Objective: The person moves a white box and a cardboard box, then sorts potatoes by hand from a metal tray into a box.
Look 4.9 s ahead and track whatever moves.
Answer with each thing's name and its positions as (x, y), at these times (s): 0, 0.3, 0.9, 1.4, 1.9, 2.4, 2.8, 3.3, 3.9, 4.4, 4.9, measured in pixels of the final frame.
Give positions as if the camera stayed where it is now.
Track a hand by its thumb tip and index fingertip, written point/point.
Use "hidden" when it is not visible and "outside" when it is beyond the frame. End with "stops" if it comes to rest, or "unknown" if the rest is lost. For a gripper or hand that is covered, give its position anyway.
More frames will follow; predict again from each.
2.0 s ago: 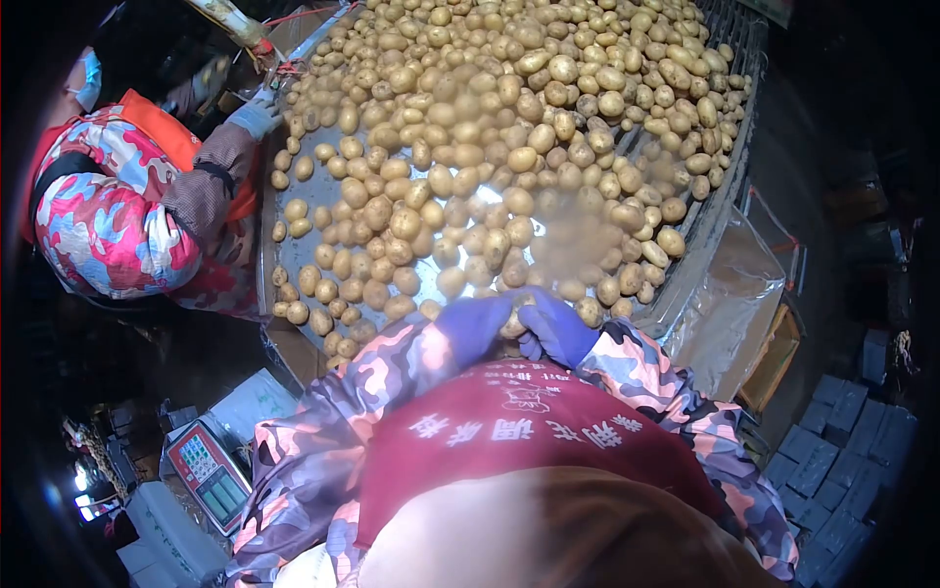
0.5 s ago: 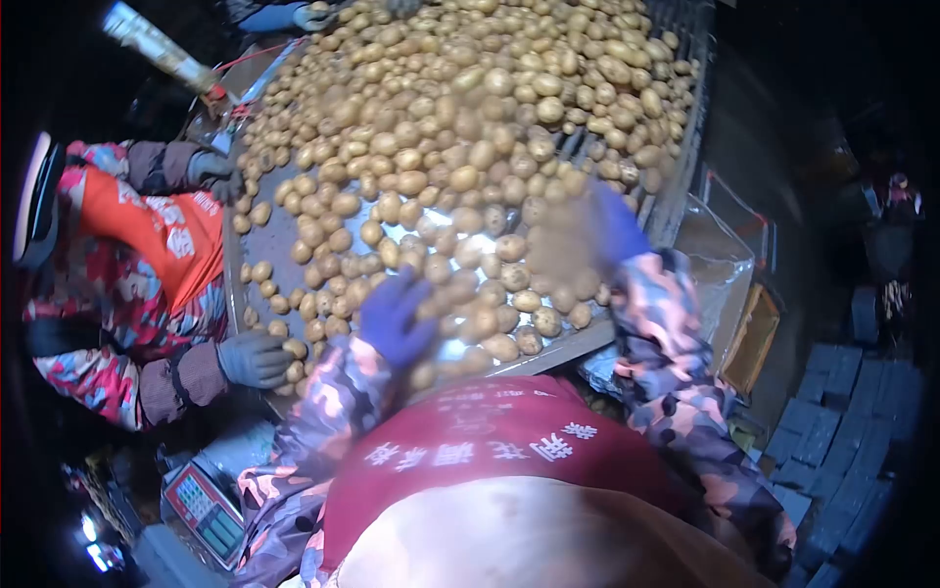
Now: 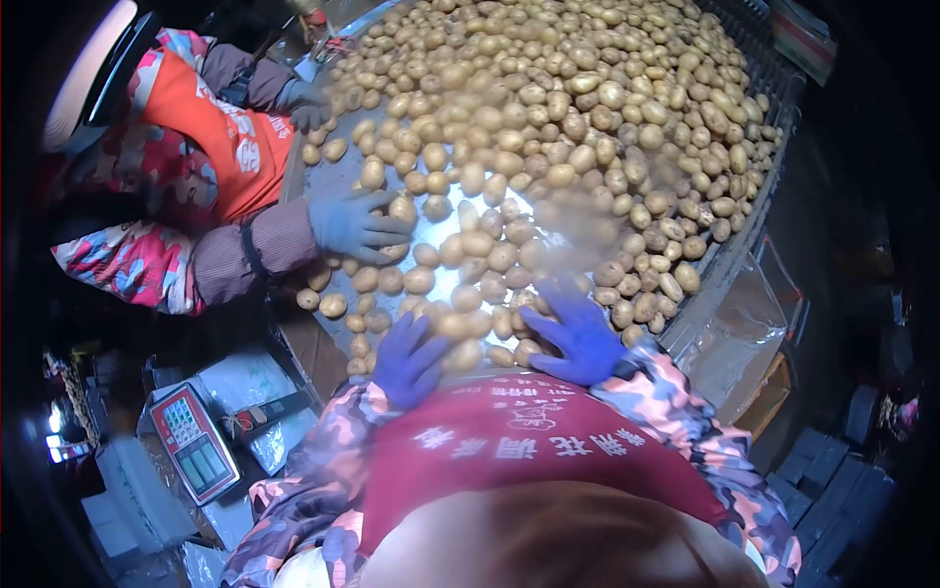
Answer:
left hand: (435, 367)/(441, 341) (429, 363)/(424, 335) (420, 359)/(413, 330) (419, 359)/(409, 327) (425, 353)/(409, 325) (431, 355)/(427, 333) (433, 338)/(420, 317) (378, 358)/(386, 339) (383, 369)/(365, 347) (489, 380)/(499, 338) (455, 268)/(456, 234)
right hand: (535, 358)/(530, 311) (517, 355)/(501, 314) (464, 285)/(453, 248) (523, 389)/(508, 360) (562, 214)/(577, 180) (510, 302)/(520, 267) (571, 383)/(553, 350) (613, 373)/(613, 336) (533, 319)/(531, 278) (610, 301)/(631, 272) (645, 323)/(656, 288)

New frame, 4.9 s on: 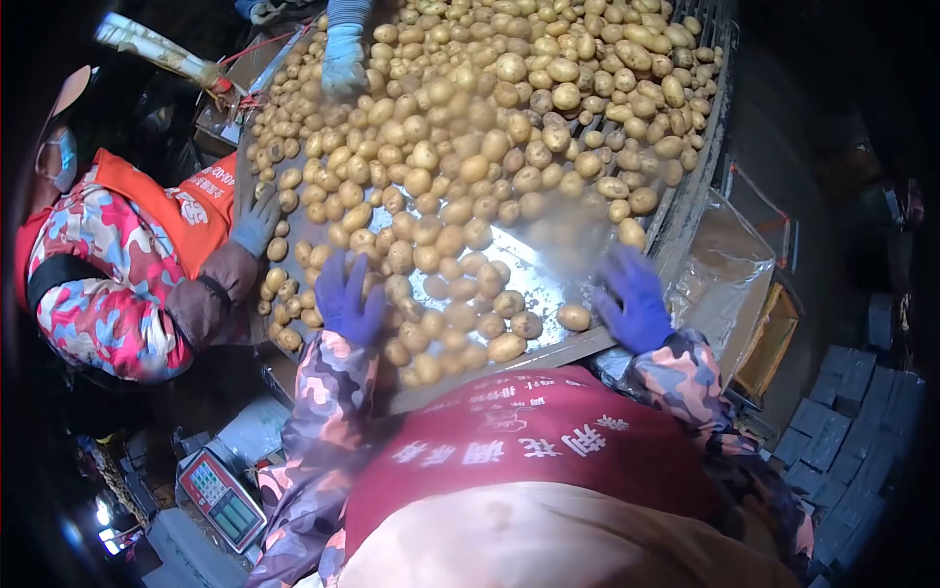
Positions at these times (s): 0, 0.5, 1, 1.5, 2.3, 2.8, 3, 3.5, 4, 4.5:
left hand: (390, 291)/(380, 259) (444, 275)/(449, 244) (484, 238)/(475, 193) (472, 273)/(466, 233) (493, 230)/(480, 182) (469, 337)/(477, 296) (431, 326)/(431, 292) (457, 342)/(457, 304) (418, 383)/(402, 348) (414, 384)/(405, 353)
right hand: (595, 297)/(598, 258) (611, 247)/(617, 209) (517, 211)/(510, 193) (682, 259)/(666, 240) (597, 272)/(596, 239) (517, 222)/(515, 199) (570, 226)/(571, 199) (621, 328)/(612, 298) (606, 214)/(615, 206) (603, 293)/(589, 286)

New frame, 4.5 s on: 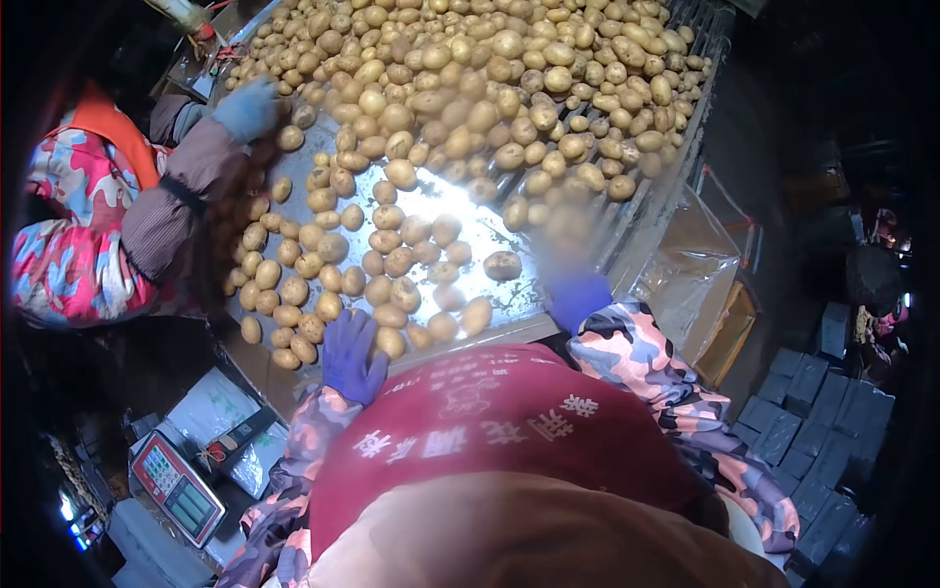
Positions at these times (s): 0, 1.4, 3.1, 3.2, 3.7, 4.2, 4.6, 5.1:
small yellow potato: hidden hidden (704, 411) (705, 439) hidden hidden hidden hidden
left hand: (381, 358)/(373, 323) (380, 356)/(375, 326) (253, 191)/(258, 167) (263, 206)/(266, 180) (382, 357)/(379, 332) (368, 309)/(356, 273) (438, 159)/(419, 116) (459, 281)/(462, 228)
right hand: (577, 274)/(564, 265) (586, 275)/(582, 255) (717, 403)/(715, 395) (713, 431)/(710, 421) (670, 262)/(683, 240) (457, 184)/(461, 147) (508, 275)/(493, 250) (566, 134)/(566, 118)

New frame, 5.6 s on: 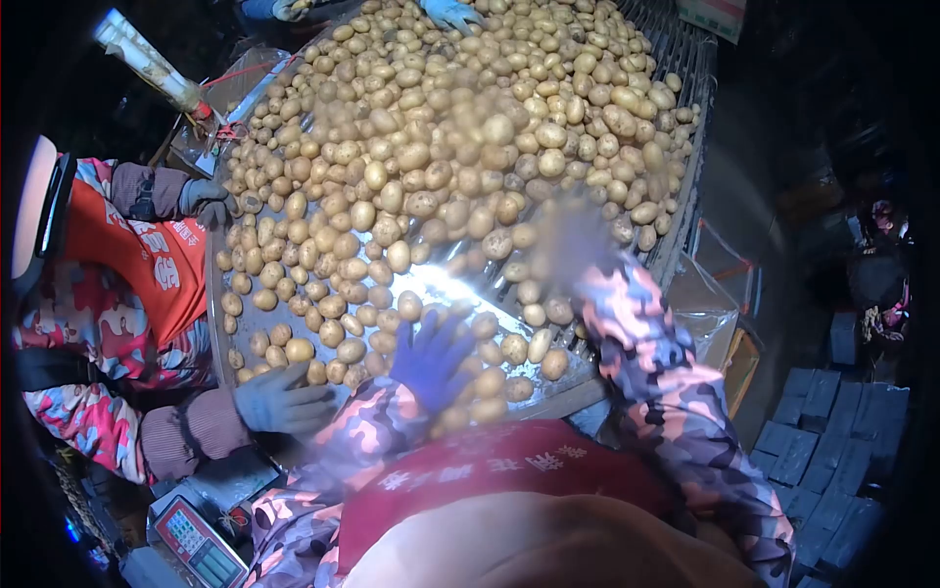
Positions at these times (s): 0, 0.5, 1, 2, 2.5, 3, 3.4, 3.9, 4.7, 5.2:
left hand: (467, 377)/(470, 335) (465, 374)/(470, 336) (466, 375)/(471, 337) (474, 376)/(496, 350) (465, 374)/(475, 341) (418, 445)/(420, 418) (418, 445)/(420, 414) (416, 440)/(419, 413) (415, 439)/(418, 413) (422, 441)/(425, 419)
right hand: (566, 296)/(561, 278) (542, 168)/(544, 159) (540, 173)/(539, 161) (724, 454)/(727, 454) (660, 302)/(668, 279) (446, 353)/(451, 303) (502, 285)/(501, 256) (494, 206)/(494, 183) (525, 220)/(507, 210) (589, 303)/(580, 283)

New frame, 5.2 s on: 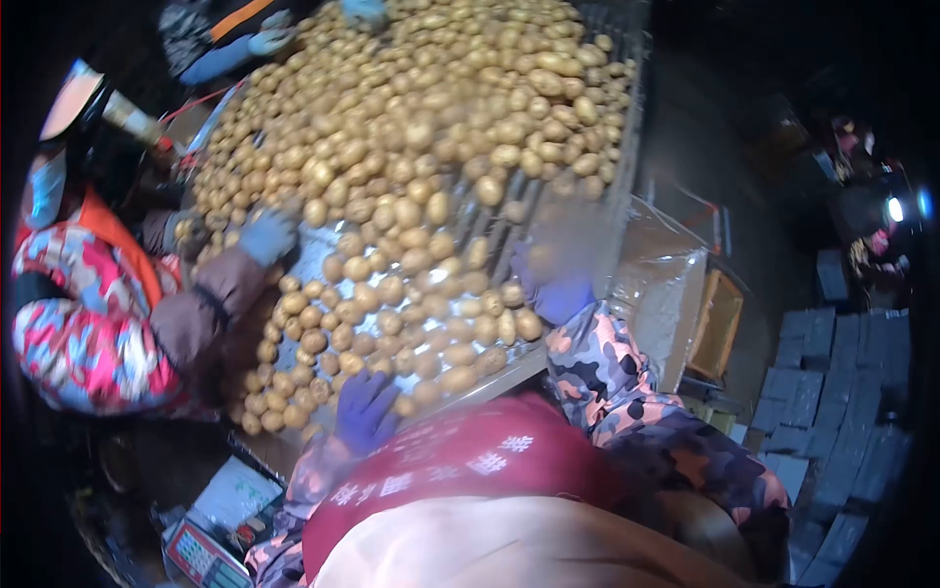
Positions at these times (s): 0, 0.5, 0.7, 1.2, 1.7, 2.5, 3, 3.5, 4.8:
oval yellow potato: hidden hidden hidden hidden hidden hidden hidden (430, 330) (387, 345)
left hand: (395, 416)/(393, 392) (393, 416)/(393, 389) (390, 415)/(389, 386) (371, 397)/(344, 365) (373, 396)/(352, 360) (367, 332)/(352, 306) (358, 299)/(346, 280) (415, 348)/(431, 323) (374, 342)/(395, 344)
right hand: (538, 253)/(527, 237) (651, 199)/(646, 190) (508, 215)/(521, 182) (459, 402)/(426, 371) (442, 286)/(430, 265) (462, 377)/(450, 378) (444, 377)/(439, 367) (452, 369)/(430, 344) (580, 295)/(590, 263)

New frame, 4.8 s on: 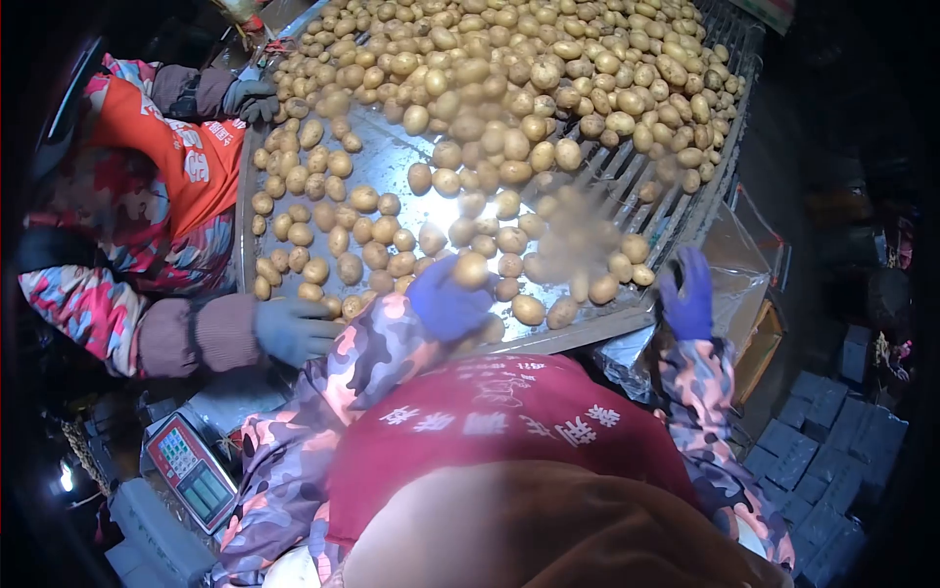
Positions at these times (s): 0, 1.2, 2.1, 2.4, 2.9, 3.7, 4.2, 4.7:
blemished yellow potato: hidden hidden hidden hidden hidden (544, 302) (544, 302) (493, 288)
left hand: (458, 264)/(478, 272) (510, 279)/(532, 245) (398, 381)/(391, 343) (384, 384)/(367, 346) (390, 380)/(371, 346) (387, 375)/(374, 340) (386, 377)/(372, 344) (478, 279)/(500, 278)
right hand: (664, 278)/(681, 251) (765, 297)/(757, 287) (465, 274)/(450, 239) (466, 344)/(436, 328) (575, 257)/(587, 225) (557, 321)/(550, 267) (509, 187)/(498, 169) (491, 307)/(477, 268)

